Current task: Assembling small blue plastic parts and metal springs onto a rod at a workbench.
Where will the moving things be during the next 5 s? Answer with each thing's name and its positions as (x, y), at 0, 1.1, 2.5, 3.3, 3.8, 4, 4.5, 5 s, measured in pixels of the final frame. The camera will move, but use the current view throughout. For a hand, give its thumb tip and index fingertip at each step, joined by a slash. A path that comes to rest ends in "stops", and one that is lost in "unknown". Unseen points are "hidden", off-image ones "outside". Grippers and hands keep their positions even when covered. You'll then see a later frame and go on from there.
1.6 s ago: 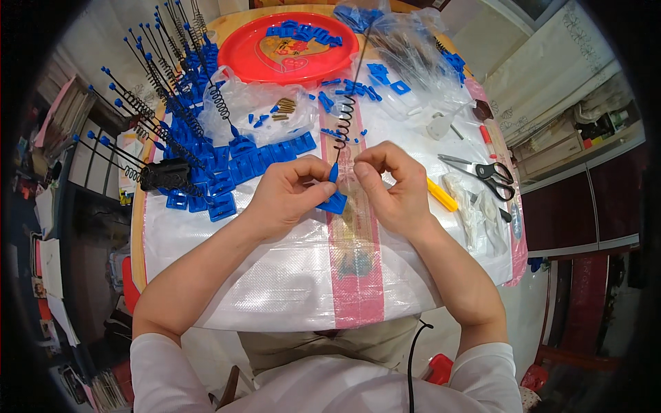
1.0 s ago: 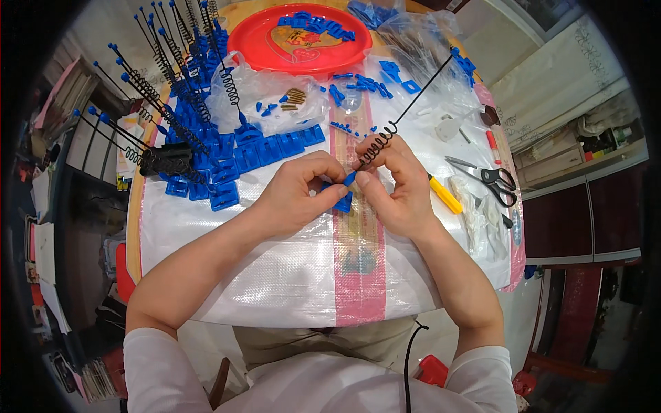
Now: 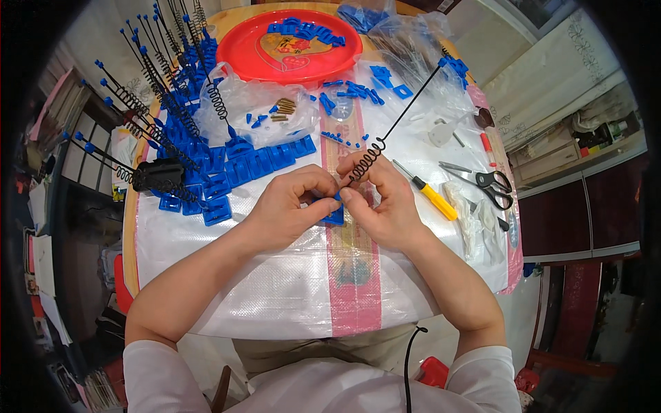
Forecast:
black coiled antenna rod with blue plastic base: (367, 160) (361, 149) (330, 157) (351, 163) (352, 163) (347, 161) (353, 151) (373, 146)
left hand: (335, 205)/(336, 200) (335, 202)/(334, 196) (321, 190)/(321, 180) (328, 197)/(329, 179) (327, 197)/(331, 180) (329, 198)/(327, 186) (336, 222)/(329, 210) (336, 214)/(335, 207)
right hand: (347, 194)/(350, 181) (356, 188)/(355, 178) (345, 202)/(344, 174) (344, 210)/(340, 179) (349, 201)/(349, 171) (345, 196)/(351, 164) (348, 179)/(346, 178) (363, 166)/(351, 166)

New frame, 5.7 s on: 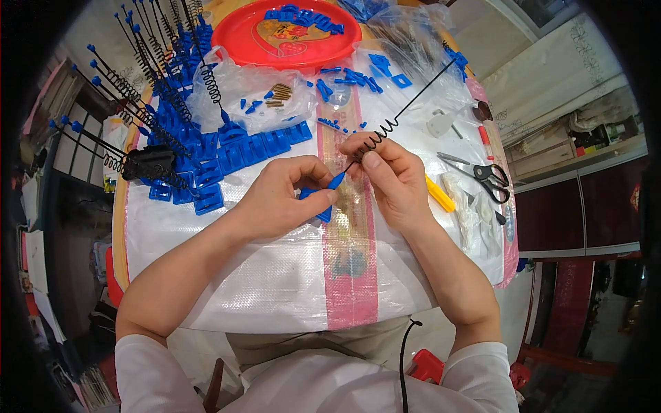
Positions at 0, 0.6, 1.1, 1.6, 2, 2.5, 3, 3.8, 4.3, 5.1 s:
black coiled antenna rod with blue plastic base: (378, 136) (388, 129) (397, 124) (398, 128) (398, 128) (408, 139) stops
left hand: (332, 199)/(331, 189) (324, 170)/(326, 158) (317, 160)/(313, 124) (317, 159)/(308, 113) (319, 161)/(310, 115) (316, 153)/(318, 132) (319, 159)/(326, 137) (321, 163)/(326, 145) (320, 164)/(325, 147) (319, 169)/(324, 148)
right hand: (368, 157)/(348, 148) (385, 140)/(360, 129) (394, 131)/(370, 116) (390, 134)/(371, 117) (390, 134)/(371, 118) (368, 147)/(363, 131) (367, 147)/(362, 140) (363, 150)/(359, 144) (362, 151)/(356, 145) (360, 155)/(354, 147)

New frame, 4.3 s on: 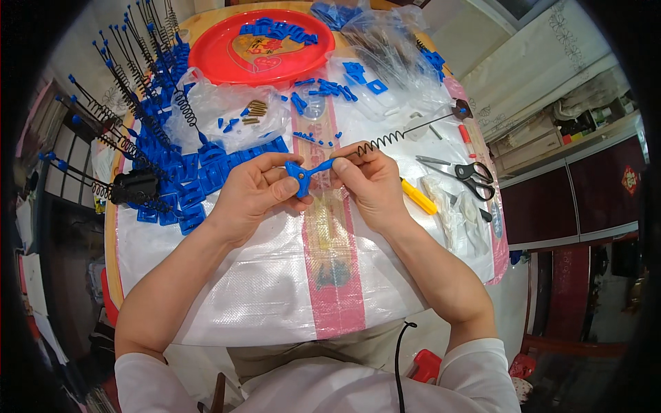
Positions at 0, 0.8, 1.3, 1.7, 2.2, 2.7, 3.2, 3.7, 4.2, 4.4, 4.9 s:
black coiled antenna rod with blue plastic base: (380, 142) (381, 145) (378, 146) (376, 147) (379, 147) (378, 147) (366, 162) (354, 176) (343, 182) (340, 188) (339, 187)
left hand: (296, 179)/(302, 161) (295, 184)/(300, 162) (295, 188)/(299, 164) (294, 188)/(297, 164) (297, 191)/(299, 165) (306, 199)/(302, 164) (309, 201)/(313, 172) (310, 197)/(317, 188) stops
right hand: (337, 163)/(331, 157) (335, 167)/(329, 159) (334, 170)/(329, 161) (332, 170)/(329, 162) (335, 172)/(329, 162) (334, 177)/(333, 164) (328, 185)/(326, 175) (323, 193)/(319, 184) (321, 196)/(318, 188) stops

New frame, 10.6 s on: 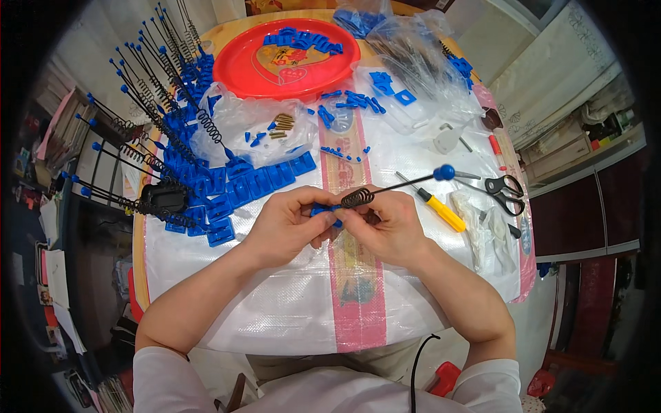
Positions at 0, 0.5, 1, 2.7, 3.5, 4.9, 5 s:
black coiled antenna rod with blue plastic base: (357, 198) (360, 195) (364, 190) (321, 118) (324, 123) (389, 173) (391, 172)
left hand: (332, 216)/(342, 203) (333, 217)/(343, 204) (338, 214)/(344, 206) (319, 190)/(330, 190) (319, 194)/(329, 192) (344, 226)/(346, 202) (343, 227)/(343, 201)
right hand: (343, 216)/(339, 202) (344, 216)/(340, 202) (345, 213)/(342, 202) (347, 201)/(344, 189) (356, 194)/(354, 187) (368, 192)/(369, 187) (370, 192)/(371, 186)

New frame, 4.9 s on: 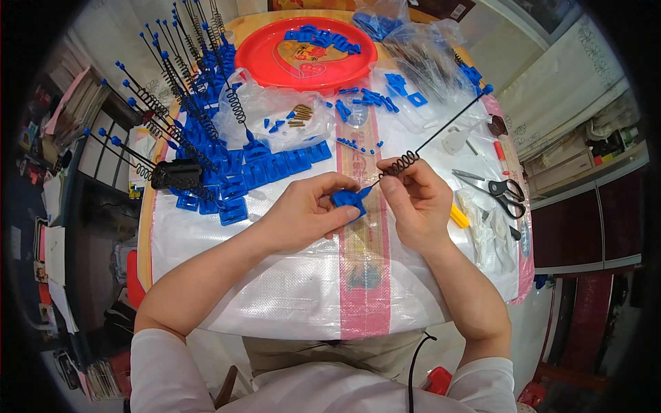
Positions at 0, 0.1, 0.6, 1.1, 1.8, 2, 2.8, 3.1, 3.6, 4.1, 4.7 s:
black coiled antenna rod with blue plastic base: (401, 164) (403, 163) (384, 172) (361, 183) (344, 162) (342, 161) (358, 148) (366, 150) (368, 150) (379, 148) (384, 144)
left hand: (355, 212)/(357, 191) (355, 214)/(355, 190) (345, 214)/(355, 184) (349, 214)/(351, 200) (338, 200)/(336, 191) (339, 200)/(336, 191) (346, 215)/(336, 217) (347, 211)/(341, 212) (344, 213)/(341, 212) (349, 210)/(341, 204) (342, 200)/(347, 203)
right hand: (381, 180)/(382, 175) (383, 179)/(384, 175) (372, 188)/(374, 178) (364, 196)/(364, 174) (382, 167)/(381, 154) (373, 176)/(369, 163) (354, 191)/(346, 188) (352, 191)/(349, 192) (353, 192)/(348, 193) (357, 190)/(352, 190) (360, 186)/(355, 182)

